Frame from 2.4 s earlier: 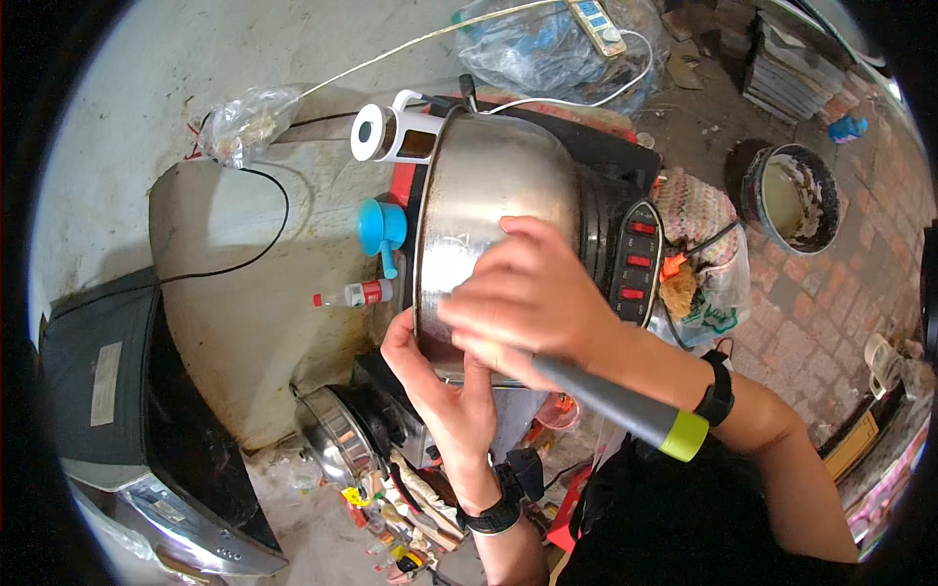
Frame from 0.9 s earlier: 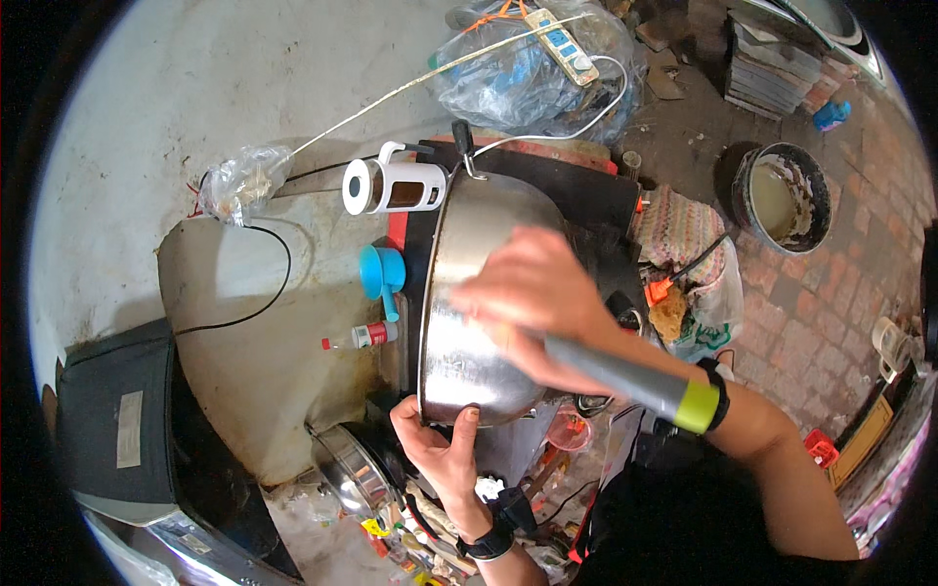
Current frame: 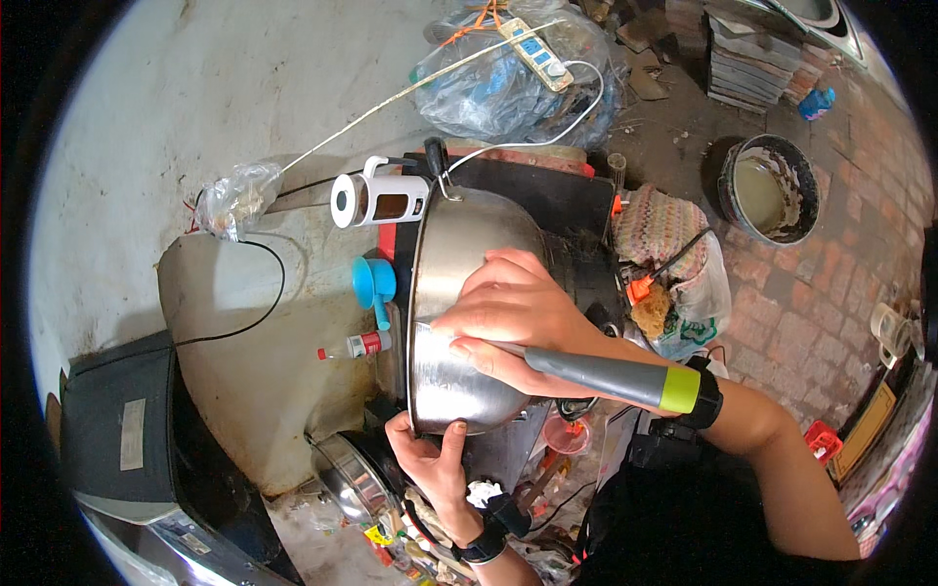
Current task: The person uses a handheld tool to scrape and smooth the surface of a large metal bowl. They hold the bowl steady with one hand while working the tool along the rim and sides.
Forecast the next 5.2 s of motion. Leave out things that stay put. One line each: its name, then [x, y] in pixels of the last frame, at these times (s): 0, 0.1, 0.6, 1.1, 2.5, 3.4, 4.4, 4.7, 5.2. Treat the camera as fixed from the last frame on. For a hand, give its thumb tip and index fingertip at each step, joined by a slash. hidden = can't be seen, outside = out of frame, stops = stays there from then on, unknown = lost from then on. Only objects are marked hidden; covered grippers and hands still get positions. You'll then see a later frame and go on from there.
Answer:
stainless steel electric pot with black base: [466, 271] [476, 337] [485, 319] [477, 330] [482, 317] [477, 319] stops
knife with gray and green handle: [572, 368] [575, 325] [571, 256] [566, 277] [568, 241] [558, 231] [565, 248] [568, 255] [573, 260]
left hand: [463, 421]/[415, 412] [463, 422]/[416, 412] [460, 425]/[416, 416] [458, 427]/[415, 417] [457, 426]/[416, 417] [389, 423]/[386, 406] [393, 419]/[378, 412] [393, 423]/[381, 417] [396, 425]/[387, 421]
right hand: [459, 347]/[449, 335] [461, 309]/[451, 297] [466, 252]/[459, 250] [455, 272]/[447, 268] [466, 234]/[453, 229] [462, 233]/[459, 244] [464, 245]/[456, 246] [460, 250]/[458, 257] [467, 257]/[460, 260]

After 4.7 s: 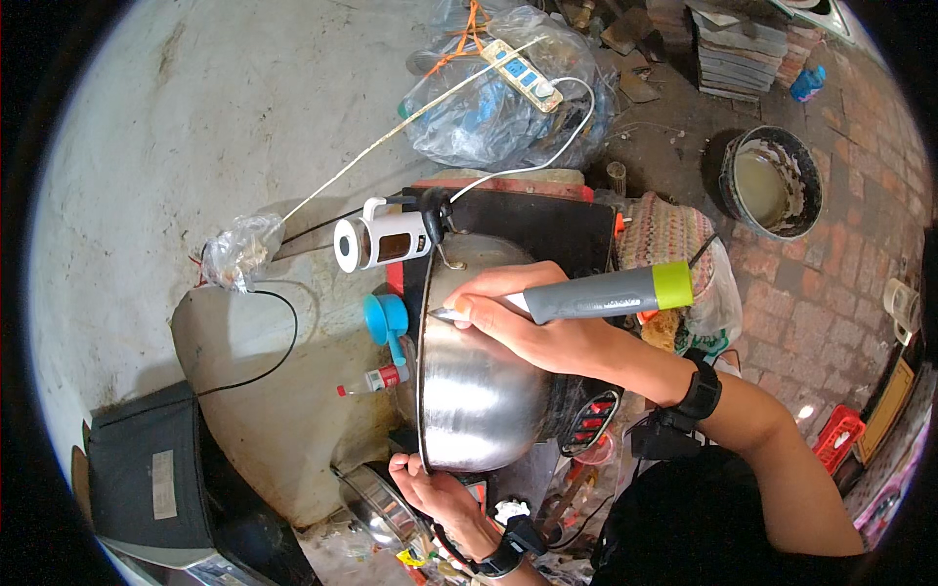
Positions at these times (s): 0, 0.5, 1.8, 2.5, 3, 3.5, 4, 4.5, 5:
stainless steel electric pot with black base: [484, 363] [488, 362] [486, 359] [486, 362] [483, 369] [482, 370] [482, 371] [482, 376] [492, 313]
knife with gray and green handle: [569, 300] [574, 305] [574, 299] [575, 307] [568, 326] [571, 329] [570, 326] [573, 323] [568, 451]
right hand: [461, 307]/[461, 312] [469, 313]/[463, 314] [473, 295]/[469, 310] [469, 308]/[460, 310] [470, 312]/[463, 312] [469, 316]/[459, 313] [469, 319]/[459, 315] [468, 332]/[456, 331] [464, 432]/[450, 419]

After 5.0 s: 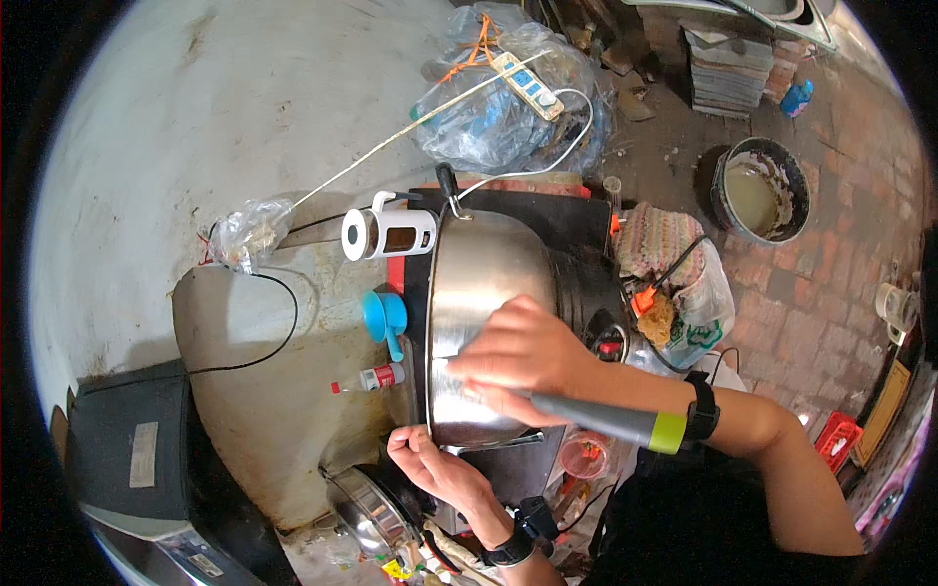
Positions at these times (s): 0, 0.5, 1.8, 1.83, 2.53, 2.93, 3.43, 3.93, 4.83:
stainless steel electric pot with black base: [495, 293] [488, 298] [481, 313] [479, 315] [500, 287] [496, 302] [488, 304] [484, 303] [475, 315]
knife with gray and green handle: [575, 410] [556, 437] [603, 398] [599, 418] [578, 454] [556, 466] [532, 463] [535, 448] [541, 450]
left hand: [414, 431]/[411, 433] [427, 416]/[414, 408] [493, 396]/[461, 390] [491, 397]/[460, 391] [475, 404]/[453, 392] [475, 414]/[451, 399] [459, 415]/[447, 404] [466, 413]/[458, 405] [465, 436]/[469, 424]
right hand: [469, 392]/[456, 376] [466, 428]/[461, 414] [491, 376]/[495, 366] [492, 390]/[496, 381] [485, 435]/[501, 415] [475, 443]/[488, 425] [448, 431]/[466, 416] stops

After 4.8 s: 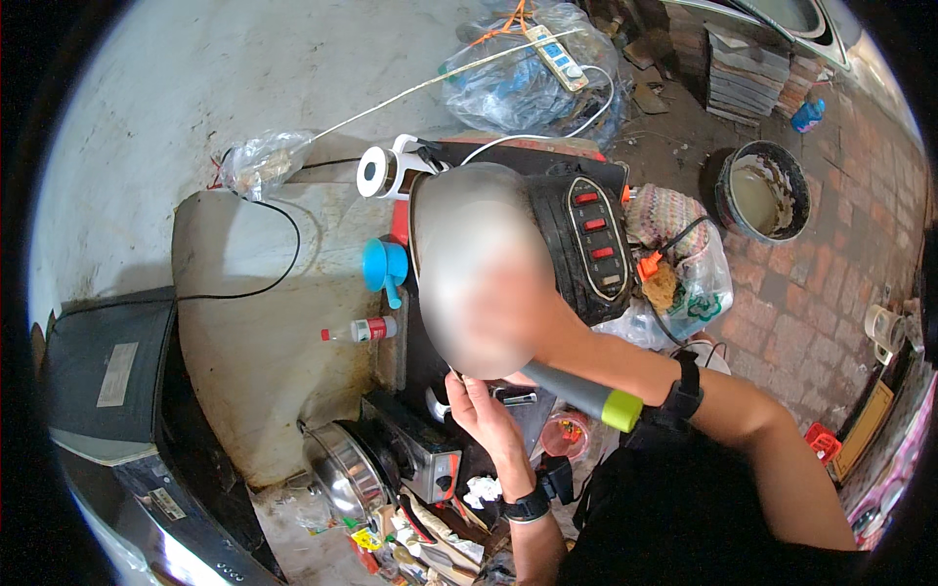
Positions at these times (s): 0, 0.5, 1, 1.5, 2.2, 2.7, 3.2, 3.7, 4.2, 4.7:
stainless steel electric pot with black base: [491, 249] [481, 261] [480, 245] [470, 244] [483, 267] [481, 258] [476, 247] [474, 244] [477, 258] [482, 258]
knife with gray and green handle: [554, 381] [535, 381] [539, 372] [531, 355] [543, 406] [539, 396] [537, 380] [526, 341] [543, 377] [549, 363]
left hand: [467, 373]/[472, 362] [452, 389]/[476, 381] [449, 382]/[479, 395] [452, 378]/[478, 370] [445, 376]/[477, 382] [444, 372]/[472, 368] [443, 373]/[468, 356] [441, 372]/[469, 361] [441, 374]/[468, 361] [453, 383]/[475, 376]
right hand: [461, 346]/[479, 334] [464, 360]/[476, 352] [459, 343]/[468, 335] [459, 334]/[468, 329] [470, 385]/[479, 372] [465, 372]/[478, 362] [462, 356]/[477, 345] [454, 338]/[472, 340] [461, 357]/[475, 353] [464, 352]/[478, 345]

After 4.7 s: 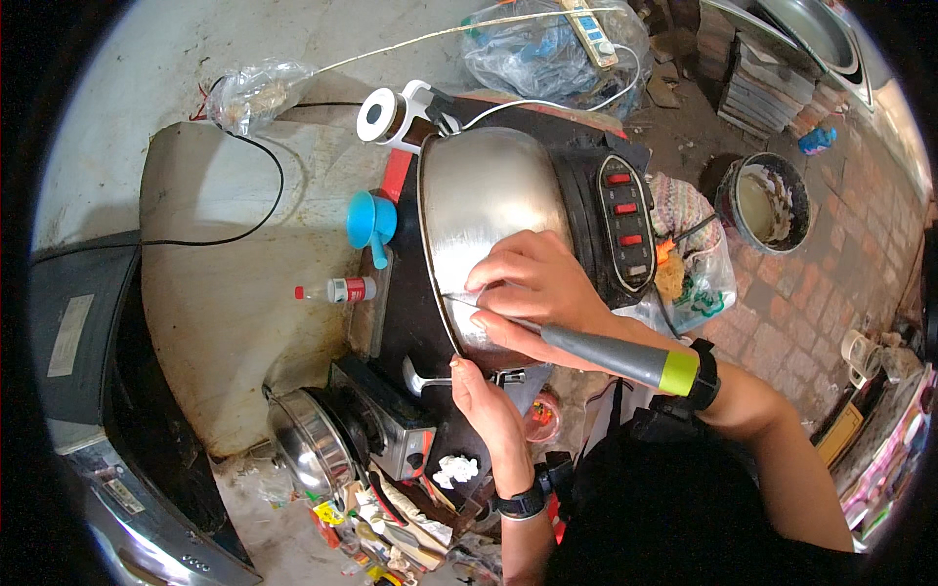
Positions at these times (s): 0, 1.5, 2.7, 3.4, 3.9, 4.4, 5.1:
stainless steel electric pot with black base: [498, 220] [499, 212] [499, 187] [499, 193] [487, 190] [485, 196] [479, 187]
knife with gray and green handle: [579, 344] [580, 377] [546, 321] [569, 346] [573, 287] [595, 314] [590, 294]
left hand: [453, 357]/[477, 351] [438, 345]/[475, 338] [449, 330]/[478, 313] [447, 322]/[471, 310] [455, 321]/[470, 312] [461, 315]/[474, 301] [441, 283]/[431, 280]
right hand: [480, 324]/[499, 316] [486, 345]/[505, 325] [467, 340]/[496, 318] [478, 340]/[497, 319] [476, 299]/[487, 287] [486, 313]/[498, 294] [482, 298]/[496, 275]

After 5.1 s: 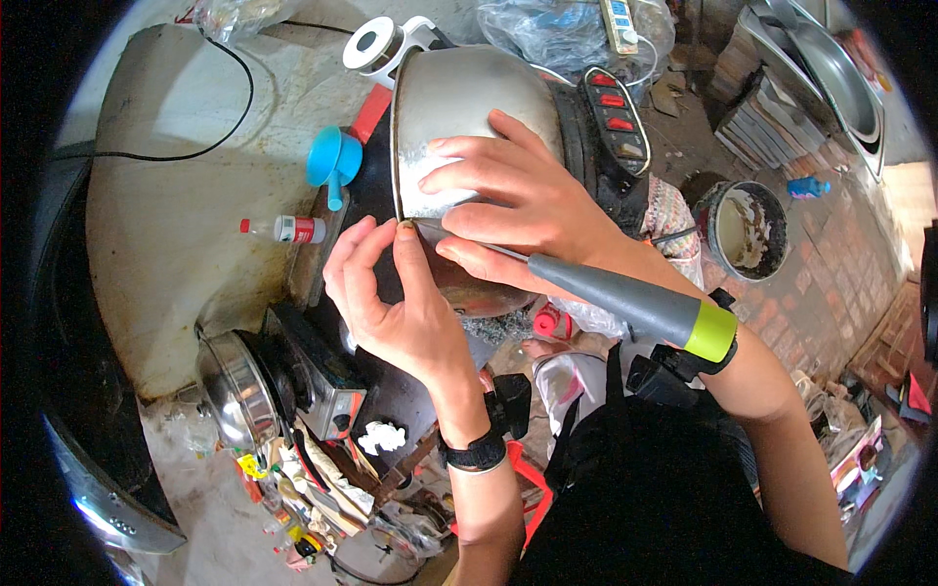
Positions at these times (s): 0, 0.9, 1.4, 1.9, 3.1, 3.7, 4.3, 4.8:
stainless steel electric pot with black base: [472, 129] [473, 141] [474, 141] [473, 140] [495, 246] [496, 253] [490, 198] [484, 200]
knife with gray and green handle: [575, 278] [579, 296] [571, 292] [575, 292] [298, 251] [302, 258] [358, 25] [442, 19]
left hand: [401, 233]/[389, 228] [412, 265]/[406, 252] [408, 265]/[402, 254] [409, 263]/[404, 250] [427, 250]/[419, 238] [424, 249]/[417, 237] [423, 262]/[417, 249] [415, 271]/[414, 257]
right hand: [447, 259]/[468, 235] [444, 265]/[470, 247] [449, 258]/[453, 239] [454, 252]/[455, 237] [375, 258]/[402, 219] [364, 283]/[403, 235] [367, 119]/[430, 109] [375, 70]/[444, 89]

